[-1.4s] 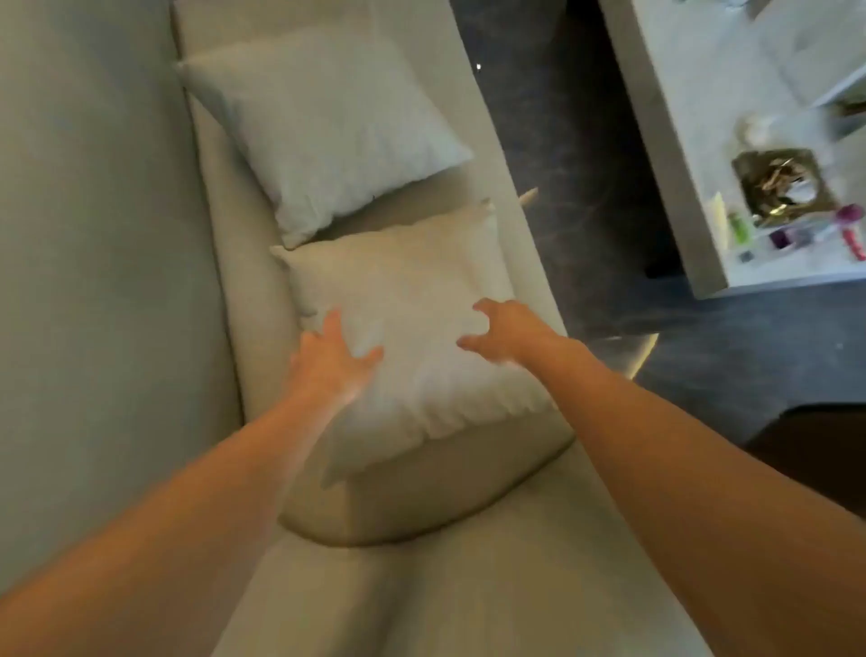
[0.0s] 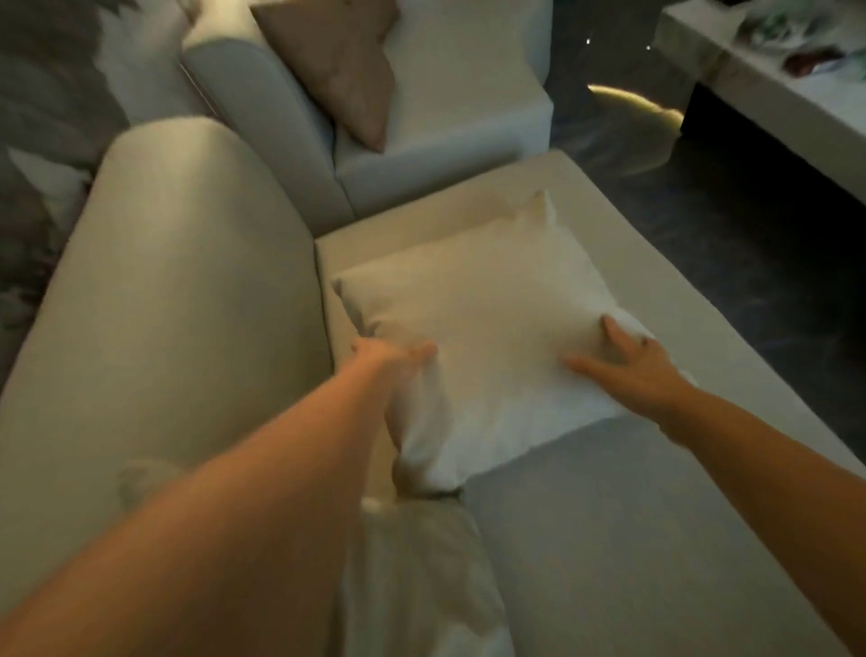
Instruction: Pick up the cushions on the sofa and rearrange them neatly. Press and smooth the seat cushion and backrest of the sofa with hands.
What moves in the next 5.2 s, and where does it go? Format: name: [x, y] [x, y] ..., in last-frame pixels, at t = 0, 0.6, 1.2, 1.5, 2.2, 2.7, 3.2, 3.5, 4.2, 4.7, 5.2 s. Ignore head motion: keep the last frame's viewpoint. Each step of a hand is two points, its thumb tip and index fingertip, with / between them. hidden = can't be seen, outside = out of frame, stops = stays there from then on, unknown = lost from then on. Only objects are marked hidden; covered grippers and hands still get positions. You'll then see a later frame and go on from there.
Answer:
cream square cushion: [494, 339] [457, 281] [283, 263] [303, 251] stops
curved cream sofa section: [528, 555] [528, 555] [528, 555] [528, 555] [528, 555] outside [585, 628] [558, 583] [502, 454] [485, 421] [473, 448]
left hand: [435, 344]/[367, 345] [410, 234]/[369, 225] [251, 317]/[248, 256] [183, 440]/[177, 355] unknown
right hand: [567, 356]/[605, 315] [524, 317]/[563, 312] [345, 378]/[369, 333] [344, 434]/[335, 426] unknown

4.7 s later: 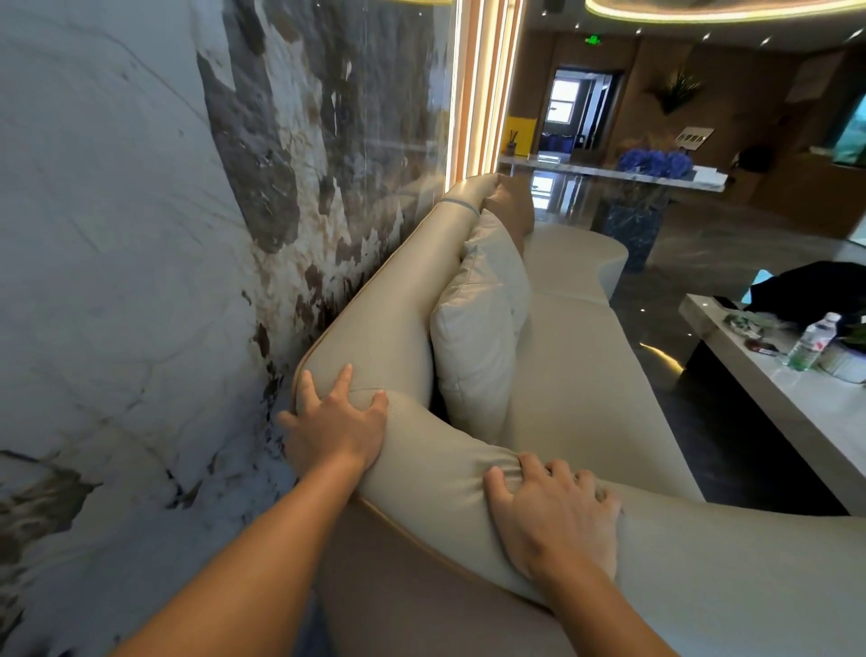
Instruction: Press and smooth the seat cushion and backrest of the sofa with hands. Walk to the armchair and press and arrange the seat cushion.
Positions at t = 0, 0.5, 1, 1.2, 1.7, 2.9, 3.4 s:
curved cream sofa section: [530, 406] [514, 425] stops
left hand: [379, 391]/[346, 368] [458, 505]/[454, 466] unknown
right hand: [500, 467]/[516, 470] [496, 484]/[517, 465] unknown

